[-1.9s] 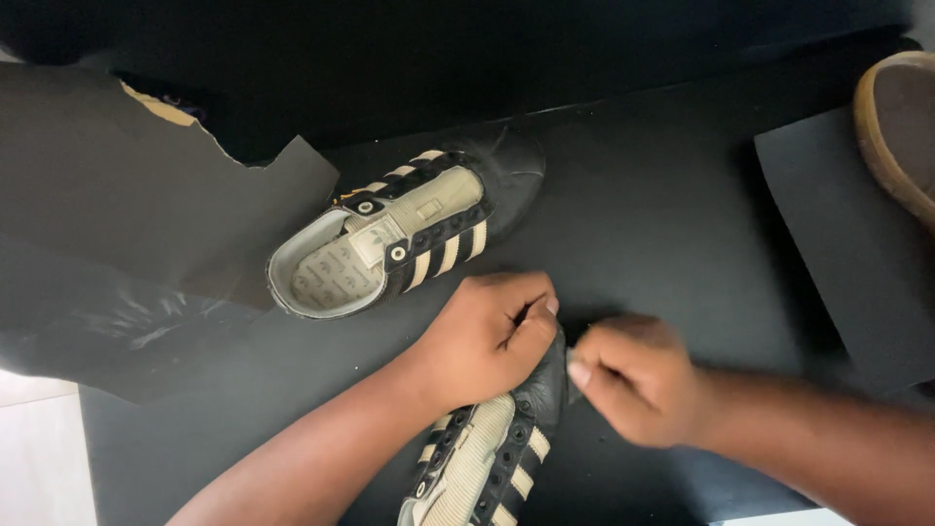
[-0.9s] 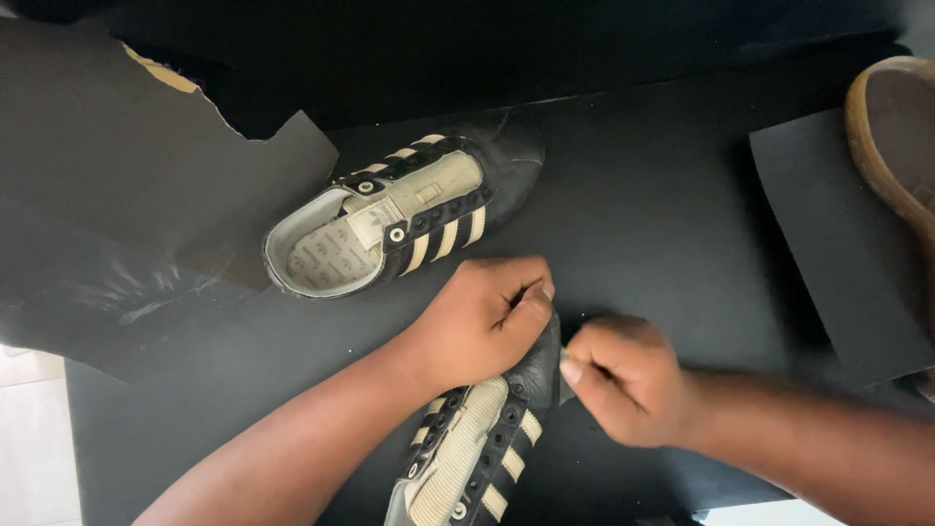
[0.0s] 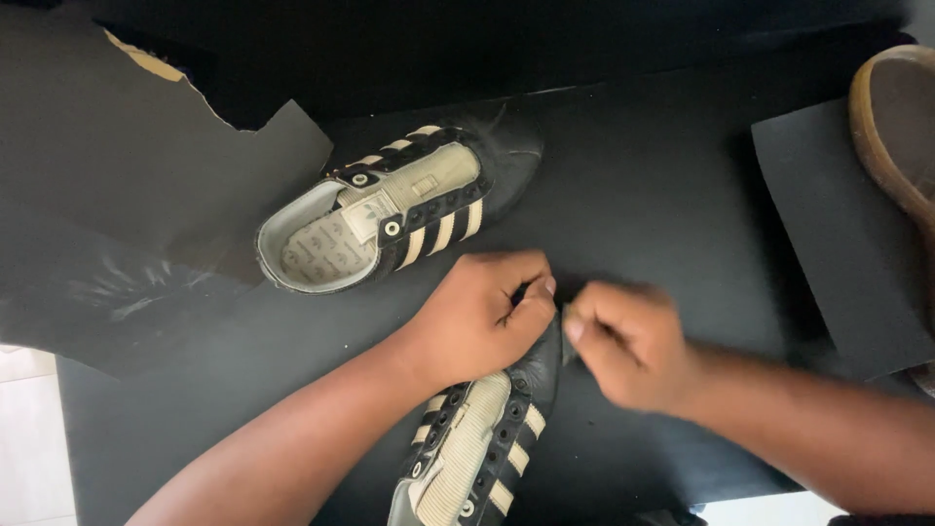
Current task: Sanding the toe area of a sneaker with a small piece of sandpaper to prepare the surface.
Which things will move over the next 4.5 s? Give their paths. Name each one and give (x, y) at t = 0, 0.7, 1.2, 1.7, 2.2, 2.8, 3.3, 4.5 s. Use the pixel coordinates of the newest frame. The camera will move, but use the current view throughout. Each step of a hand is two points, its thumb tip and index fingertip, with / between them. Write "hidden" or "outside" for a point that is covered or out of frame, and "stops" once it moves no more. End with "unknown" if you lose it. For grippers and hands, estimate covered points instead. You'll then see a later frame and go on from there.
black sneaker with white stripes: (470, 435) (466, 436) (466, 435) (453, 434) stops
small piece of sandpaper: (568, 336) (565, 348) (564, 356) (576, 310) (558, 322) (551, 343) (546, 356) (544, 364)
left hand: (545, 285)/(518, 310) (544, 274)/(513, 316) (539, 284)/(527, 310) (529, 268)/(499, 315) (527, 266)/(507, 316) (535, 267)/(511, 319) stops
right hand: (569, 321)/(588, 348) (564, 322)/(581, 358) (568, 342)/(583, 362) (589, 298)/(596, 319) (578, 324)/(565, 321) (558, 341)/(551, 345) (556, 343)/(547, 352) (559, 360)/(543, 362)

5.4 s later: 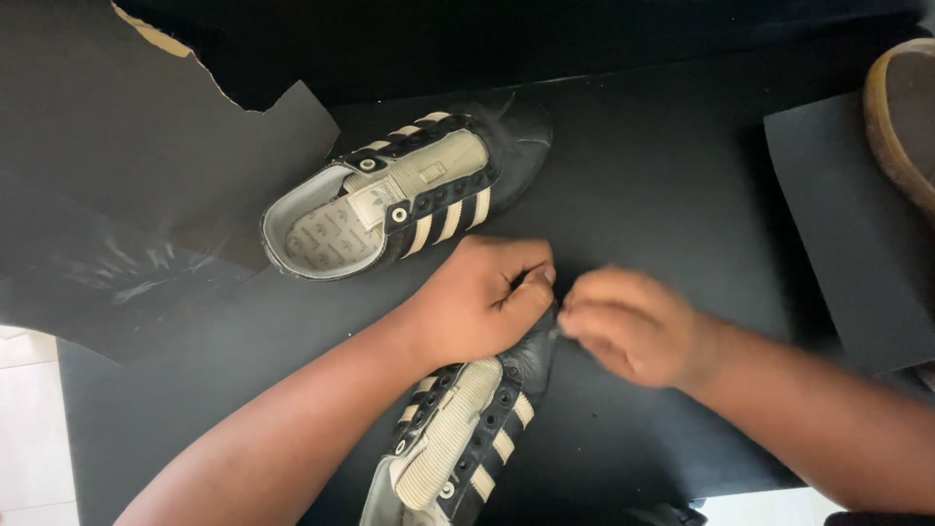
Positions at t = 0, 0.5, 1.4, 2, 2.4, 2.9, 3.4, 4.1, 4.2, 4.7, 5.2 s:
small piece of sandpaper: (558, 324) (548, 360) (549, 361) (556, 336) (548, 365) (560, 326) (547, 369) (551, 363) (558, 330) (548, 363) (558, 325)
right hand: (575, 321)/(555, 319) (559, 347)/(545, 353) (559, 356)/(546, 360) (569, 339)/(554, 333) (561, 371)/(547, 371) (578, 322)/(560, 320) (564, 374)/(549, 379) (562, 361)/(555, 368) (575, 325)/(560, 326) (564, 361)/(553, 370) (572, 319)/(561, 320)

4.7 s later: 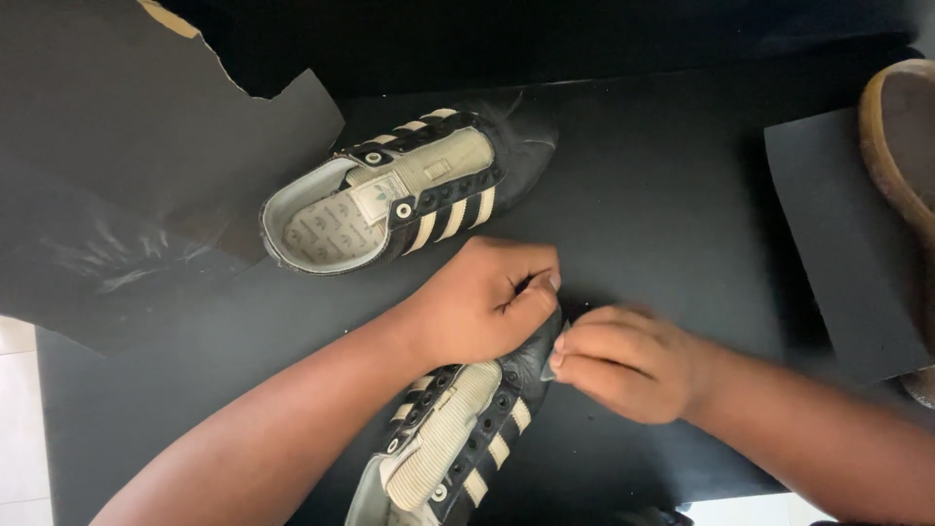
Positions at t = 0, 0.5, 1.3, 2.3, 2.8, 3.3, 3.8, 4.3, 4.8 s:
small piece of sandpaper: (552, 364) (562, 326) (552, 367) (552, 363) (556, 355) (556, 346) (556, 354) (558, 336) (557, 348)
right hand: (567, 363)/(557, 372) (576, 321)/(566, 321) (559, 361)/(551, 367) (566, 365)/(560, 371) (567, 347)/(560, 354) (572, 348)/(561, 347) (573, 337)/(563, 342) (572, 335)/(560, 341) (571, 340)/(565, 348)

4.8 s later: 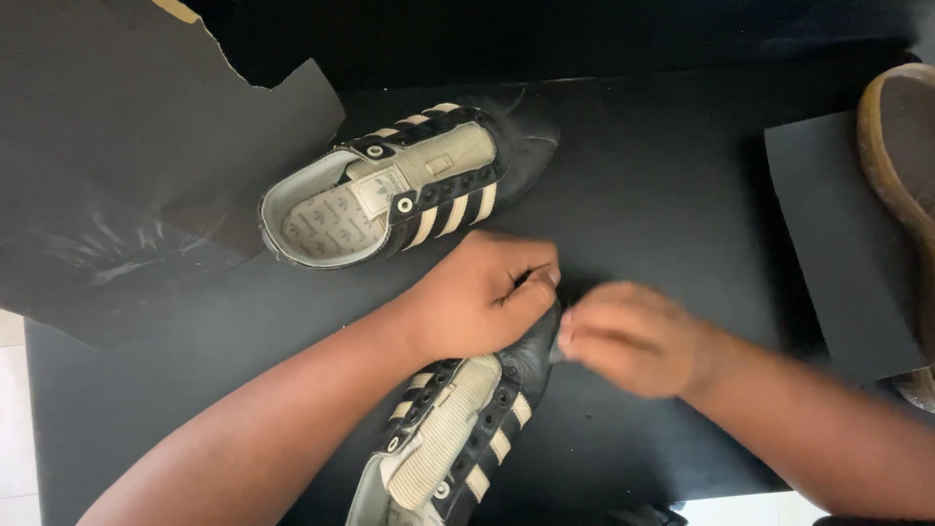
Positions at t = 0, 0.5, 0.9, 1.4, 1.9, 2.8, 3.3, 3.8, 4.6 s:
small piece of sandpaper: (558, 345) (556, 349) (553, 367) (564, 321) (554, 364) (554, 350) (561, 333) (554, 349) (557, 343)
right hand: (572, 337)/(567, 344) (567, 350)/(560, 353) (563, 363)/(558, 372) (580, 321)/(568, 320) (562, 358)/(559, 365) (563, 352)/(560, 353) (574, 333)/(563, 334) (566, 348)/(558, 352) (567, 332)/(562, 341)

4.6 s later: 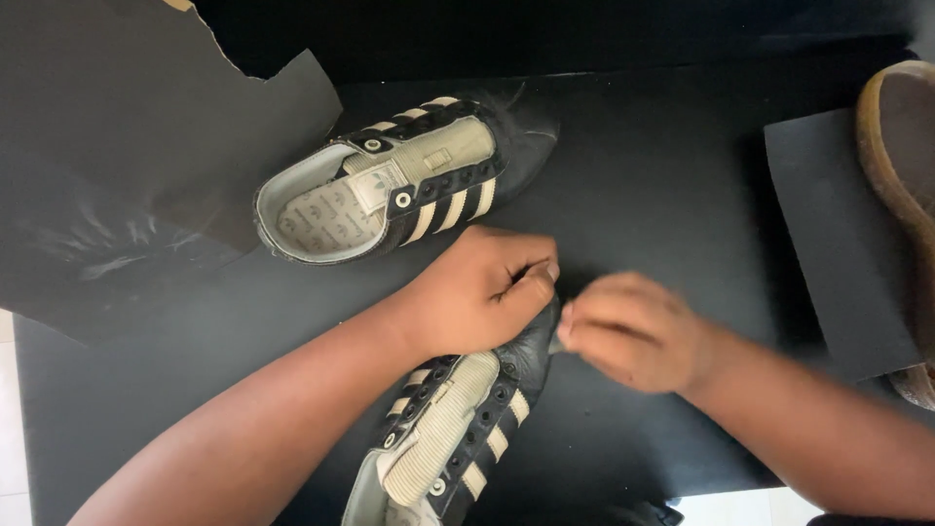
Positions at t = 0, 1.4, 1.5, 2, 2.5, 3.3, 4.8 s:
black sneaker with white stripes: (453, 416) (452, 417) (449, 417) (457, 411) (473, 431) (494, 460) (498, 465)
small piece of sandpaper: (557, 339) (565, 317) (571, 295) (601, 265) (612, 309) (613, 351) (587, 394)
left hand: (546, 253)/(511, 302) (548, 254)/(513, 300) (548, 253)/(517, 302) (539, 247)/(548, 287) (550, 266)/(567, 312) (606, 284)/(612, 338) (599, 283)/(570, 349)
right hand: (566, 328)/(562, 337) (573, 309)/(565, 311) (586, 290)/(578, 291) (615, 256)/(609, 259) (622, 302)/(622, 305) (635, 344)/(619, 342) (610, 353)/(591, 356)

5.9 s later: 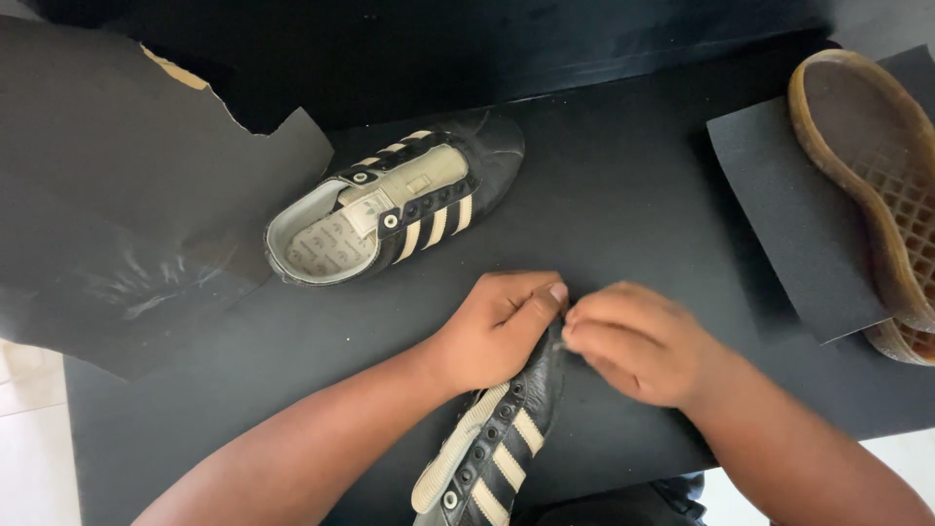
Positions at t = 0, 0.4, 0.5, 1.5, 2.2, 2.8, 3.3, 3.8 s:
small piece of sandpaper: (561, 340) (559, 348) (548, 370) (547, 379) (546, 377) (553, 360) stops
left hand: (554, 278)/(535, 334) (554, 281)/(534, 332) (557, 284)/(545, 328) (552, 277)/(530, 333) (546, 283)/(561, 324) (551, 276)/(536, 335) stops
right hand: (580, 331)/(559, 336) (572, 343)/(557, 340) (564, 374)/(553, 366) (562, 373)/(548, 376) (567, 354)/(544, 361) (570, 342)/(550, 355) (568, 345)/(556, 354) (572, 334)/(555, 343)

